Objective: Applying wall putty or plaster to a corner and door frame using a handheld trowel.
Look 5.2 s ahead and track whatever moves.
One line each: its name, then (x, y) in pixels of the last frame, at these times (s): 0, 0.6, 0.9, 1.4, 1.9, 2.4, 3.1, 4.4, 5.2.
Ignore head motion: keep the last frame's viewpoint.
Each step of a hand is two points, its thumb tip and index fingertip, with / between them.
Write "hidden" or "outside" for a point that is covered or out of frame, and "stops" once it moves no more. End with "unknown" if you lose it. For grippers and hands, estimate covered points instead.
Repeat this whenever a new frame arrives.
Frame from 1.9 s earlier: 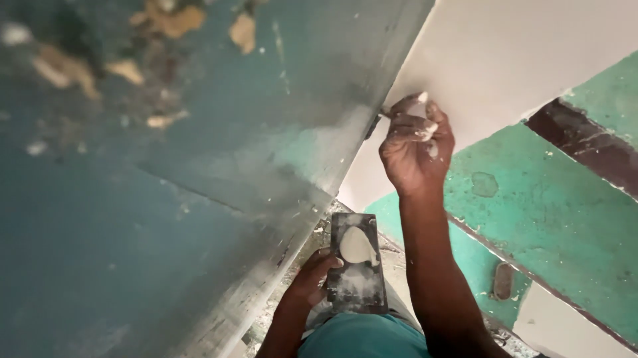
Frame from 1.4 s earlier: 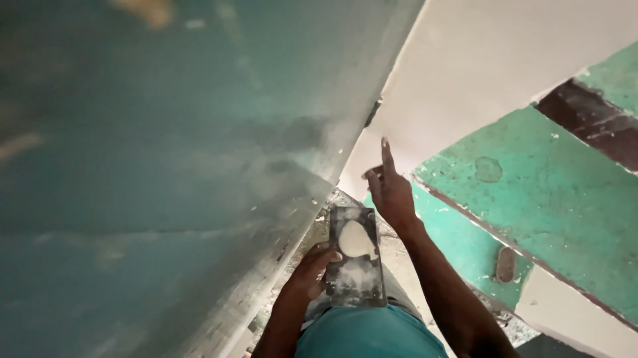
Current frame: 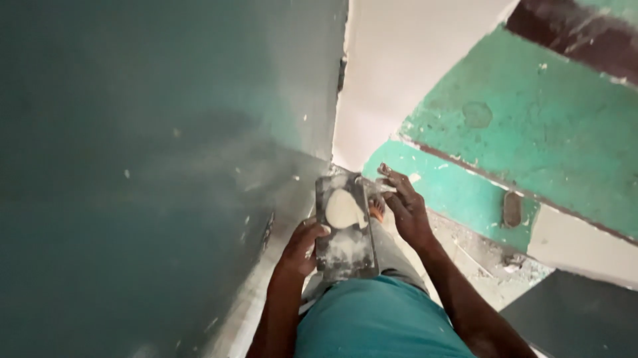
dark steel putty blade with a blob of putty: (346, 227) (348, 248) (354, 255) (363, 254) (341, 291) (341, 282) (346, 283) (342, 269) (362, 289)
left hand: (325, 248)/(326, 232) (323, 250)/(326, 245) (330, 263)/(332, 255) (341, 262)/(344, 256) (325, 300)/(334, 289) (325, 308)/(325, 289) (334, 305)/(331, 290) (325, 295)/(326, 280) (336, 294)/(337, 279)
right hand: (388, 194)/(381, 176) (391, 237)/(382, 223) (391, 251)/(373, 233) (409, 253)/(400, 243) (354, 127)/(350, 119) (341, 115)/(344, 102) (357, 145)/(354, 109) (370, 213)/(365, 199) (399, 271)/(373, 253)

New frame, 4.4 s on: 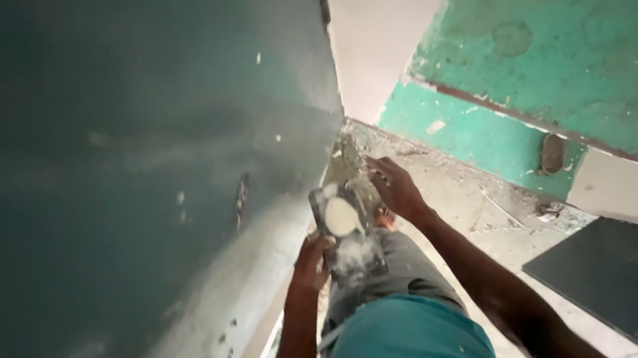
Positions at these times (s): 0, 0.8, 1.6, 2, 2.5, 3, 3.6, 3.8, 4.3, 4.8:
dark steel putty blade with a blob of putty: (347, 234) (369, 254) (363, 216) (368, 186) (367, 181) (367, 181) (365, 185) (365, 182) (363, 183) (358, 181)
left hand: (330, 260)/(330, 246) (342, 259)/(343, 244) (346, 222)/(348, 218) (356, 198)/(356, 194) (355, 191)/(356, 189) (354, 188)/(357, 184) (354, 190)/(358, 184) (353, 186)/(355, 182) (351, 187)/(353, 183) (346, 186)/(346, 180)
right hand: (372, 175)/(366, 159) (405, 237)/(376, 218) (346, 118)/(343, 95) (341, 99)/(337, 82) (347, 119)/(339, 101) (340, 98)/(344, 98) (348, 115)/(342, 97) (350, 126)/(343, 112) (372, 177)/(363, 168) (378, 173)/(373, 174)

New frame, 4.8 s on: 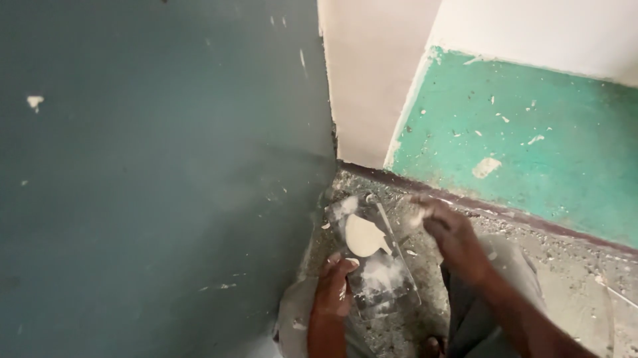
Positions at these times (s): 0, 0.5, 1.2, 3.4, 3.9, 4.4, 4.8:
dark steel putty blade with a blob of putty: (373, 255) (379, 248) (381, 249) (388, 251) (390, 245) (392, 240) (383, 250)
left hand: (347, 267)/(346, 256) (356, 256)/(352, 247) (355, 258)/(356, 249) (358, 271)/(365, 262) unknown
right hand: (423, 224)/(410, 227) (352, 64)/(338, 45) outside (358, 17)/outside outside outside (389, 179)/(375, 150)

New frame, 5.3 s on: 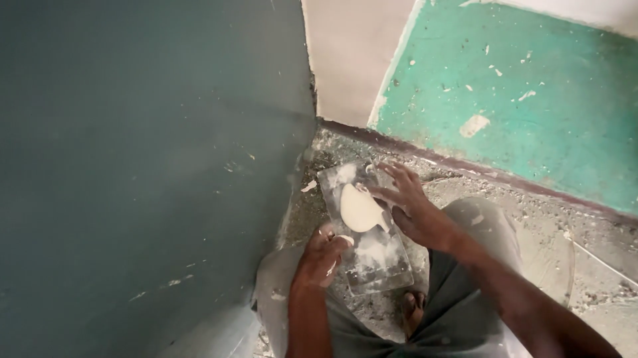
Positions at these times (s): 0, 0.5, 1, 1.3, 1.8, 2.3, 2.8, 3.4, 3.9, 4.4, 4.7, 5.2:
dark steel putty blade with a blob of putty: (366, 227) (368, 231) (366, 232) (370, 235) (381, 232) (381, 239) (370, 259) (377, 232) (364, 223) (360, 221) (352, 237) (345, 267)
left hand: (347, 242)/(349, 230) (340, 242)/(347, 229) (338, 242)/(340, 232) (341, 242)/(341, 232) (368, 227)/(369, 226) (369, 231)/(368, 225) (371, 227)/(372, 224) (359, 230)/(362, 226) (341, 232)/(340, 222) (337, 231)/(334, 220) (330, 247)/(326, 237) (325, 283)/(332, 265)
right hand: (394, 210)/(368, 188) (403, 208)/(384, 190) (409, 197)/(384, 182) (410, 200)/(388, 196) (335, 100)/(331, 97) (319, 87)/(319, 84) (321, 74)/(326, 80) (360, 128)/(353, 103) (401, 199)/(381, 182) (406, 201)/(388, 200) (380, 132)/(365, 128) (326, 109)/(319, 106)

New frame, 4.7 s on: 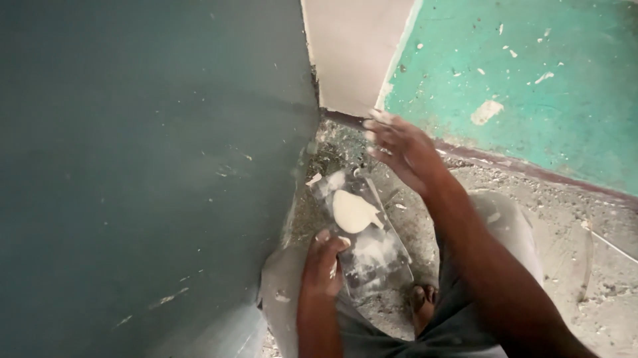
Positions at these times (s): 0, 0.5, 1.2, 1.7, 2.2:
dark steel putty blade with a blob of putty: (362, 232) (355, 264) (357, 261) (356, 262) (352, 259)
left hand: (339, 243)/(335, 232) (335, 282)/(342, 262) (336, 277)/(342, 256) (333, 276)/(335, 253) (328, 274)/(335, 256)
right hand: (391, 122)/(374, 118) (332, 97)/(325, 94) (327, 73)/(322, 76) (326, 101)/(324, 101) (330, 75)/(328, 75)

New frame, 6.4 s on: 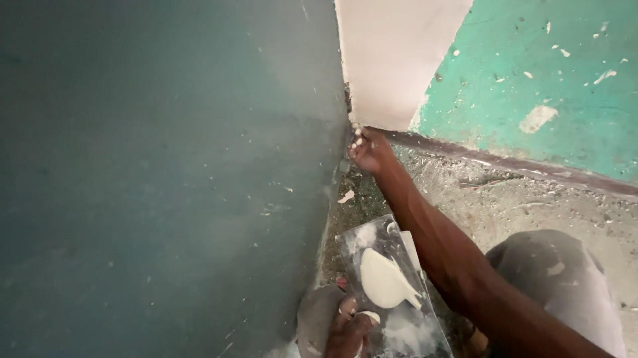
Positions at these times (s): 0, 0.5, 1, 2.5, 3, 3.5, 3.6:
grey steel putty blade with thin smears: hidden hidden (414, 244) outside hidden hidden hidden
right hand: (361, 129)/(356, 130) (369, 115)/(367, 114) (420, 157)/(414, 156) outside unknown

